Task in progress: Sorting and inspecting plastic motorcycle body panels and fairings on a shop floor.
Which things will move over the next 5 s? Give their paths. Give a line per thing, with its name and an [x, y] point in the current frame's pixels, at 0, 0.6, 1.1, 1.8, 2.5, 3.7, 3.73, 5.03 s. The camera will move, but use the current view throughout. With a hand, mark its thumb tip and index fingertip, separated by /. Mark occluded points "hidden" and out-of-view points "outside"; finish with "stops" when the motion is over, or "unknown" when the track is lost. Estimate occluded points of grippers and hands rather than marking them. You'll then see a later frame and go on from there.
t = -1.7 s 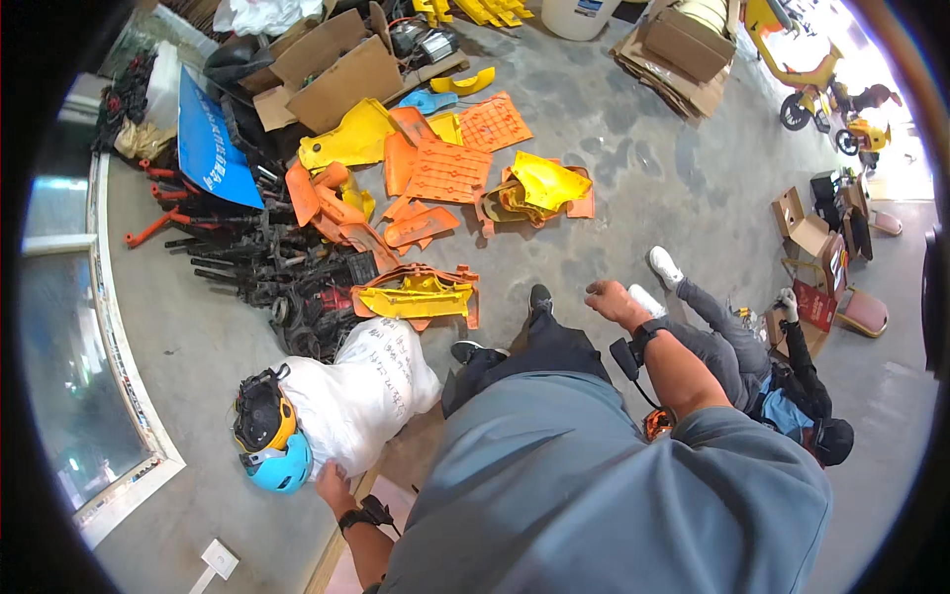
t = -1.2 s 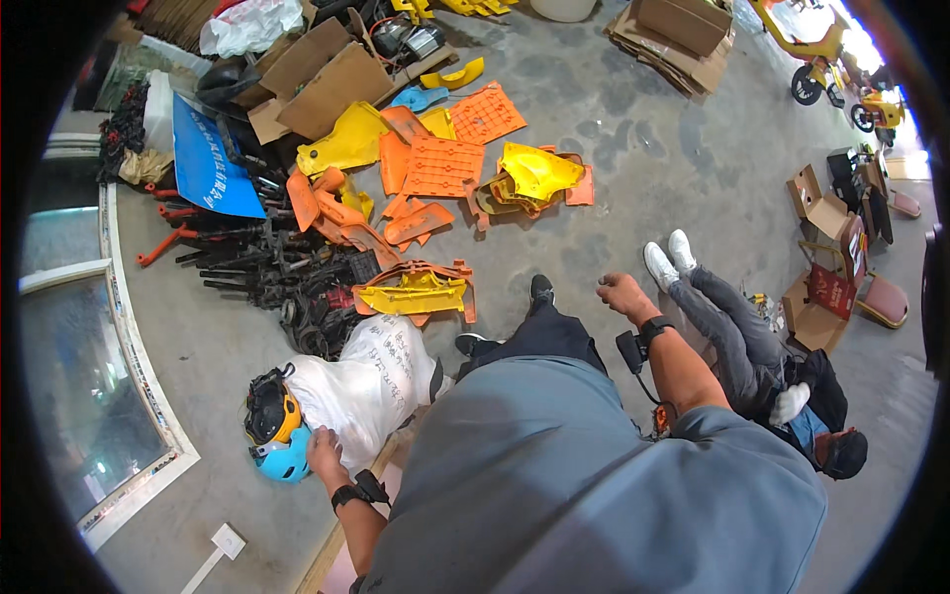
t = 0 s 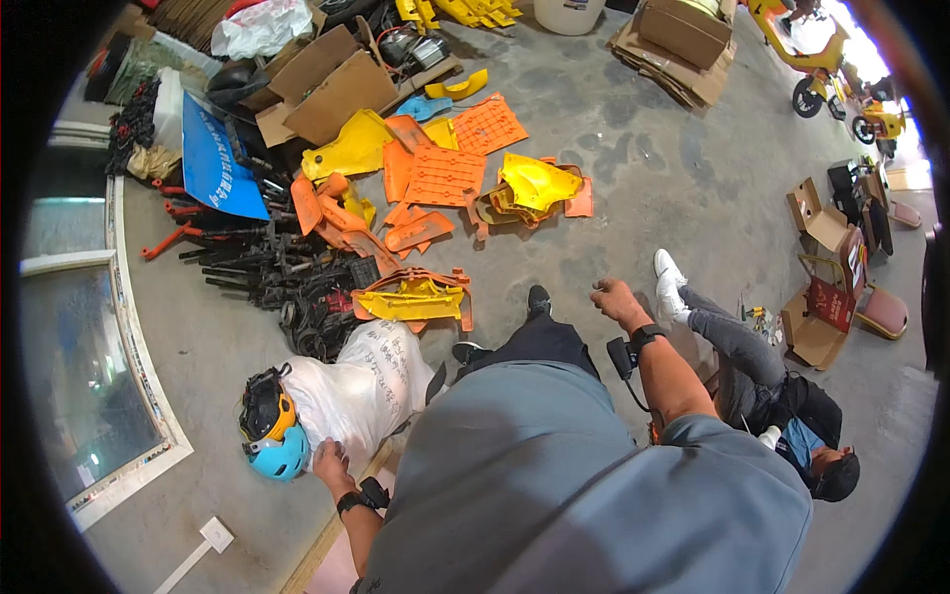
left hand: [329, 439]/[329, 438] [330, 435]/[330, 436] [332, 435]/[332, 436] [335, 433]/[334, 434] [343, 436]/[342, 437] [363, 285]/[366, 294] [363, 279]/[367, 287] [494, 101]/[487, 112]
right hand: [593, 296]/[595, 289] [594, 297]/[597, 291] [597, 297]/[599, 291] [599, 294]/[599, 291] [600, 285]/[600, 280] [671, 284]/[669, 281] [672, 282]/[670, 280] [748, 164]/[747, 169]

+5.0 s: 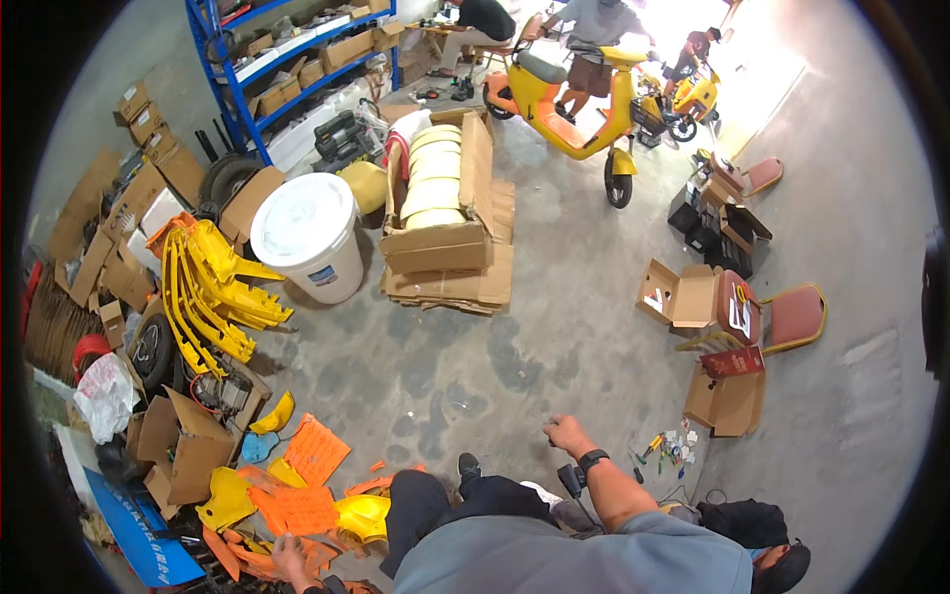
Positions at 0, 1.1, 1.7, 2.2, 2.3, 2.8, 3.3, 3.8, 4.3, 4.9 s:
left hand: [283, 533]/[286, 536] [266, 547]/[274, 548] [205, 467]/[212, 472] [220, 490]/[226, 496] [244, 514]/[250, 518] [395, 495]/[416, 491] [405, 344]/[419, 335] [407, 331]/[420, 321] [416, 337]/[426, 333] [430, 315]/[447, 309]
right hand: [546, 427]/[549, 426] [317, 320]/[326, 321] [276, 284]/[281, 287] [276, 293]/[282, 296] [267, 304]/[273, 305] [208, 387]/[210, 389] [207, 409]/[208, 406] [211, 438]/[206, 435] [209, 409]/[212, 413] [280, 391]/[279, 403]

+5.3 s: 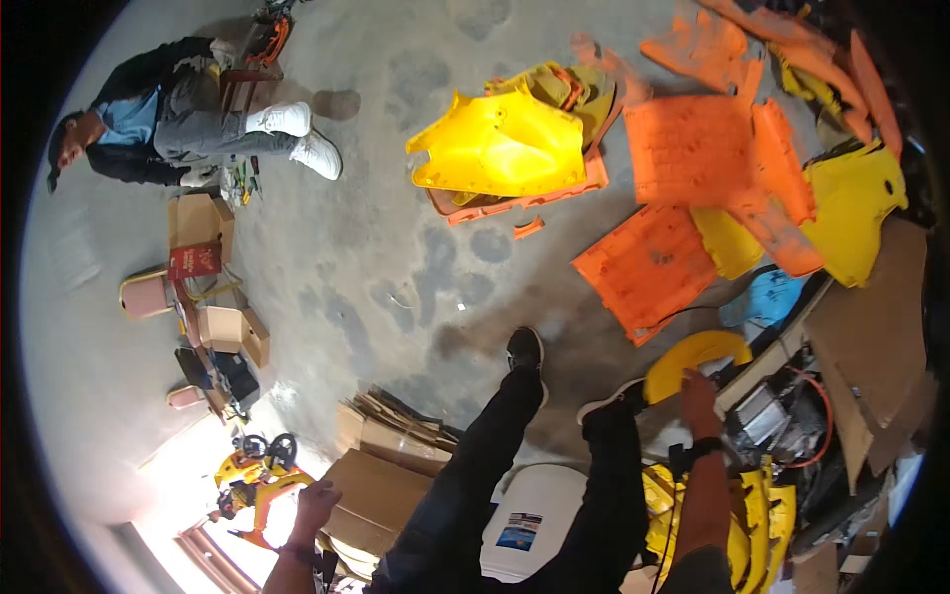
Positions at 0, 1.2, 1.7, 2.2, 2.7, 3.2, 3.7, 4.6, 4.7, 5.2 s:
long curved yellow panel: [693, 358] [354, 274] [315, 193] [346, 117] [498, 124] [502, 127] [498, 114] [551, 132] [552, 132] [548, 150]
wide glossy yellow fairing: [499, 146] [499, 146] [496, 149] [690, 7] [753, 99] [745, 103] [724, 92] [720, 84] [716, 79] [606, 81]
left hand: [338, 495]/[329, 484] [282, 343]/[281, 324] [326, 260]/[337, 260] [330, 203]/[339, 204] [435, 170]/[437, 179] [446, 169]/[419, 159] [516, 168]/[503, 119] [559, 176]/[555, 142] [562, 181]/[556, 143] [551, 197]/[553, 155]
right hand: [682, 384]/[686, 371] [416, 182]/[444, 75] [580, 158]/[580, 157] [741, 111]/[735, 104] [768, 180]/[767, 173] [769, 185]/[768, 178] [754, 174]/[754, 167] [752, 170]/[753, 158] [749, 168]/[750, 154] [696, 145]/[692, 127]

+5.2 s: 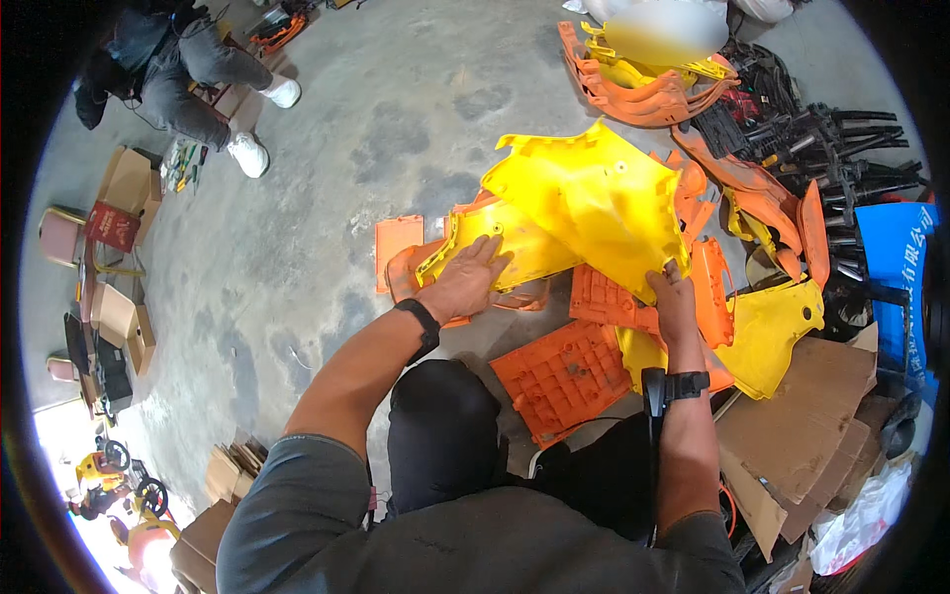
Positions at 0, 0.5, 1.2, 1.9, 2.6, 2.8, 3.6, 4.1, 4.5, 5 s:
wide glossy yellow fairing: [594, 200] [514, 240] [524, 235] [515, 235] [521, 235] [529, 237] [528, 247] stops
flat notched yellow panels: [640, 356] [640, 356] [640, 356] [640, 356] [640, 356] [640, 356] [706, 356] [787, 384] [760, 261] [724, 261]
left hand: [497, 294]/[511, 254] [431, 290]/[423, 293] [493, 288]/[523, 240] [489, 293]/[513, 243] [495, 277]/[520, 232] [506, 273]/[525, 230] [597, 373]/[608, 331] [607, 340]/[611, 301] [615, 347]/[619, 319] [593, 327]/[590, 297]
right hand: [650, 274]/[650, 257] [604, 259]/[604, 244] [627, 251]/[630, 242] [569, 253]/[574, 237] [701, 377]/[691, 385] [690, 390]/[677, 399] [733, 362]/[737, 354] [809, 410]/[822, 385] [789, 355]/[792, 341] [725, 308]/[728, 303]

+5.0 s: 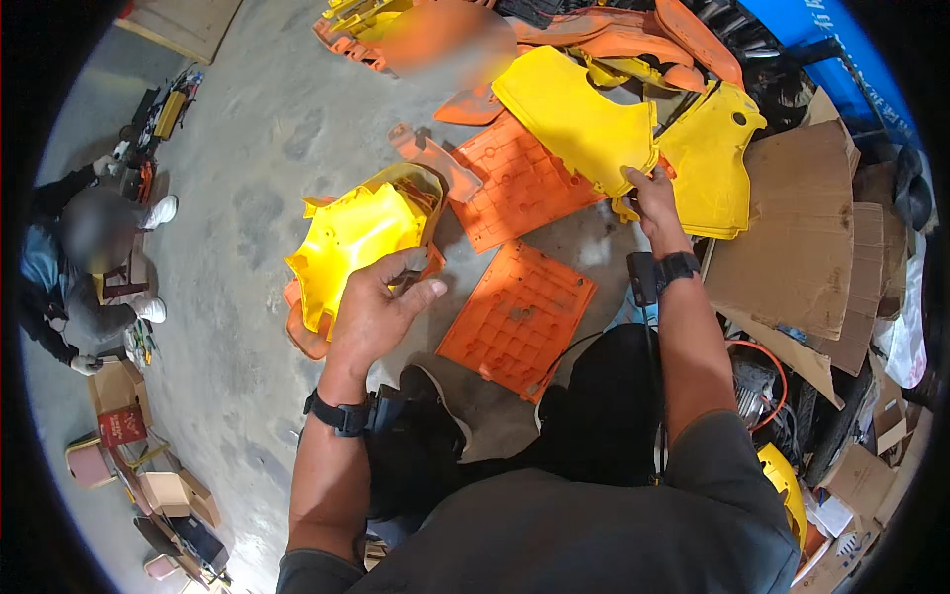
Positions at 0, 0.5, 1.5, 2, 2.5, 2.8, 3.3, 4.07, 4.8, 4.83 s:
flat notched yellow panels: [579, 122] [558, 151] [521, 175] [547, 166] [588, 255] [538, 297] [527, 291] [546, 252] [585, 221] [580, 223]
orange ribbed floor panel: [520, 181] [520, 181] [466, 179] [492, 193] [526, 304] [490, 329] [488, 309] [486, 275] [512, 250] [508, 252]
orange ribbed floor panel: [517, 318] [517, 318] [517, 318] [517, 318] [517, 318] [517, 318] [517, 318] [483, 308] [508, 282] [505, 285]
left hand: [437, 290]/[423, 262] [445, 303]/[427, 271] [450, 319]/[436, 282] [454, 313]/[434, 273] [458, 281]/[446, 243] [490, 286]/[480, 245] [481, 305]/[465, 266] [478, 298]/[464, 261] stops
right hand: [627, 167]/[631, 159] [577, 216]/[577, 207] [544, 218]/[551, 208] [577, 200]/[589, 188] [638, 290]/[638, 277] [576, 326]/[575, 315] [563, 321]/[565, 313] [581, 291]/[580, 280] [606, 272]/[606, 260] [598, 275]/[599, 262]

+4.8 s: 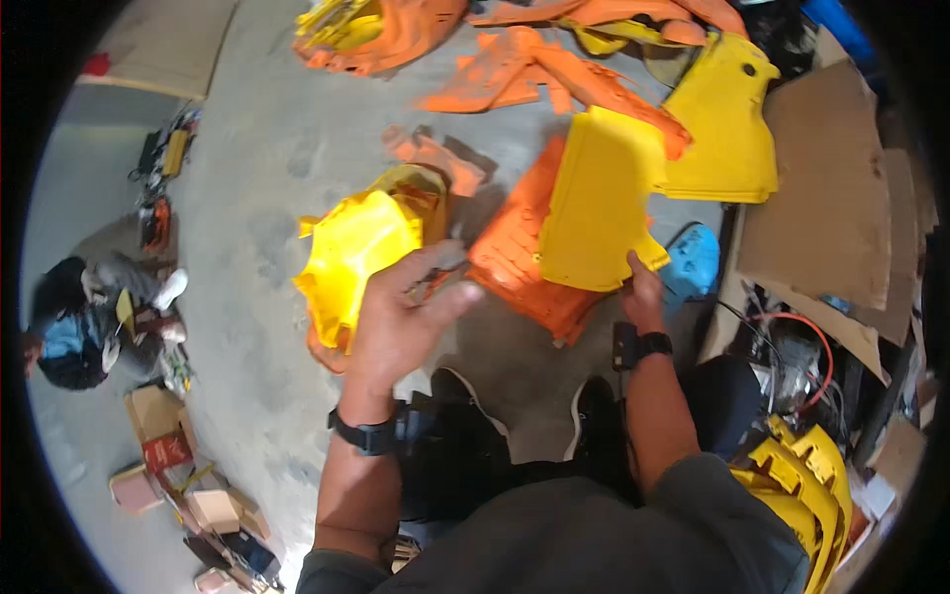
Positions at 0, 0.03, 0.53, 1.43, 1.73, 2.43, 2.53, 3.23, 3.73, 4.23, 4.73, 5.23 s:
flat notched yellow panels: [601, 200] [596, 202] [573, 221] [546, 233] [567, 237] [559, 229] [558, 226] [570, 225] [580, 238] stops
orange ribbed floor panel: [527, 241] [523, 243] [518, 240] [567, 262] [561, 262] [559, 259] [559, 256] [574, 251] [580, 259] stops
orange ribbed floor panel: [527, 275] [522, 279] [534, 290] [577, 280] [572, 275] [562, 274] [562, 273] [573, 265] [555, 268] [555, 268] hidden hidden
left hand: [473, 292]/[457, 254] [478, 296]/[464, 256] [530, 346]/[519, 298] [511, 320]/[496, 286] [516, 321]/[502, 283] [510, 328]/[500, 288] [508, 328]/[499, 287] [518, 335]/[506, 285] [527, 301]/[519, 257] [531, 249]/[511, 222] [594, 206]/[570, 183] [595, 217]/[577, 164]
right hand: [632, 253]/[631, 240] [624, 256]/[624, 242] [597, 275]/[600, 267] [580, 282]/[582, 273] [592, 285]/[601, 277] [587, 273]/[592, 261] [590, 270]/[595, 257] [608, 268]/[611, 255] [814, 158]/[843, 139] [867, 198]/[872, 151] [872, 204]/[871, 162] [746, 175]/[755, 142]

